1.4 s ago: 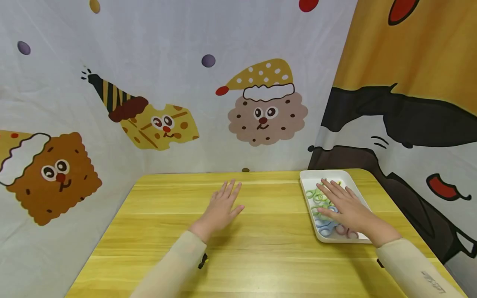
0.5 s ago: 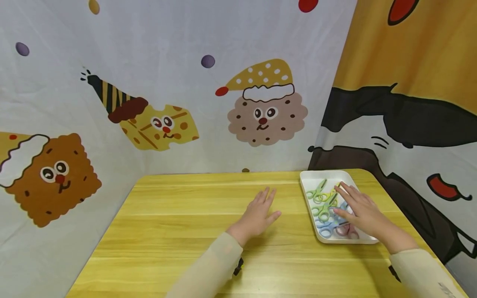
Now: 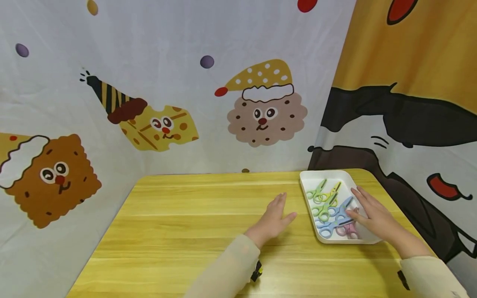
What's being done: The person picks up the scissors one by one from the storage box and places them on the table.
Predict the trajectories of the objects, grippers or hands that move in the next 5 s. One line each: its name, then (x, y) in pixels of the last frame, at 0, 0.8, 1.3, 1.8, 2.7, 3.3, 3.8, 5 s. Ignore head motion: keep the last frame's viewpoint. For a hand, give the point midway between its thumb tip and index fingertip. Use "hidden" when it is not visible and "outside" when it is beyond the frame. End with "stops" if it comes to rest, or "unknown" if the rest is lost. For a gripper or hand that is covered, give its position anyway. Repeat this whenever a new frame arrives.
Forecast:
white storage tray: (336, 206) (337, 206) (337, 206) (335, 206) (326, 206) (319, 206) (313, 206) (298, 207)
left hand: (293, 202) (315, 210) (318, 219) (315, 219) (304, 219) (297, 219) (291, 219) (275, 221)
right hand: (352, 200) (376, 210) unknown

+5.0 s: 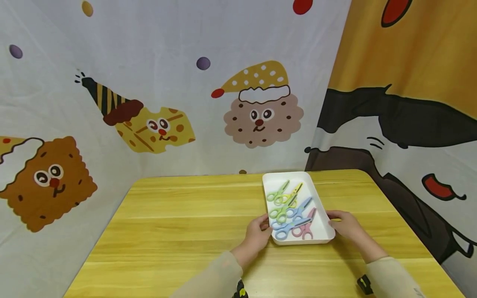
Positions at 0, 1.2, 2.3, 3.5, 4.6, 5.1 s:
white storage tray: (295, 208) (282, 208) (272, 208) (262, 210) (258, 210) (258, 209)
left hand: (272, 222) (257, 223) (246, 223) (235, 223) (230, 223) (231, 221)
right hand: (331, 219) (315, 220) (304, 220) (292, 222) (287, 222) (287, 222)

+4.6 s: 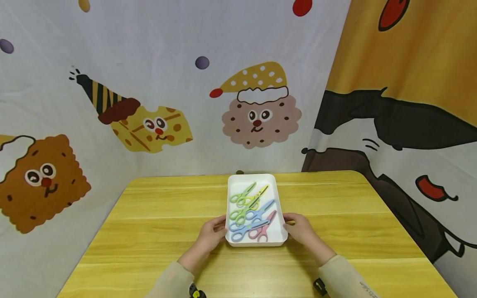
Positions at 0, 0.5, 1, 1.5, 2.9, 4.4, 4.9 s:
green scissors: (243, 195) (243, 195) (243, 195) (243, 195) (253, 191) stops
left hand: (228, 224) (228, 222) (240, 204) (249, 198) (247, 197) (248, 203) (247, 199)

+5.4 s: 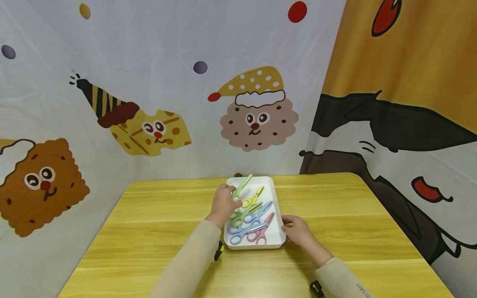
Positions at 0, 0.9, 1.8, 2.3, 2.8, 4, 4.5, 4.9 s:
green scissors: (237, 190) (221, 189) (210, 192) (207, 196) (207, 198) stops
left hand: (239, 197) (222, 195) (210, 200) (207, 203) (207, 206) (207, 208) stops

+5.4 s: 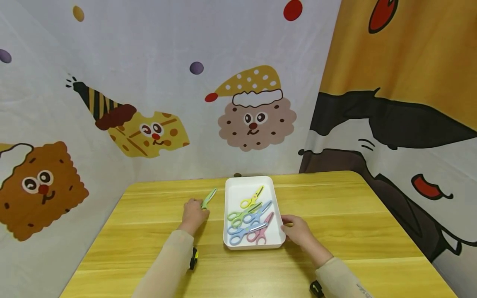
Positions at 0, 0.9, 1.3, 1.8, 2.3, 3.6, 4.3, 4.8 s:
green scissors: (241, 214) (241, 214) (241, 214) (241, 214) (241, 214) (252, 213) stops
left hand: (206, 207) (211, 197) unknown

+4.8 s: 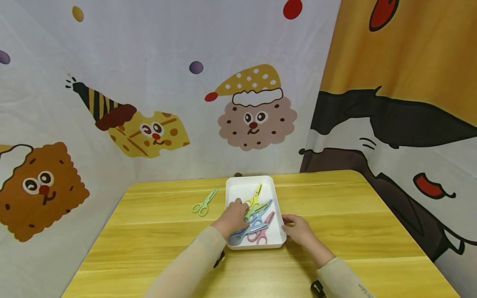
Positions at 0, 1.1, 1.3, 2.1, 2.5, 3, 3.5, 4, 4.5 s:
green scissors: (250, 213) (247, 205) (245, 204) (239, 198) (233, 197) (225, 196) (221, 195) (215, 195) (208, 195)
left hand: (250, 220) (249, 211) (247, 210) (241, 203) (235, 201) (227, 200) (224, 200) (216, 200) (209, 202)

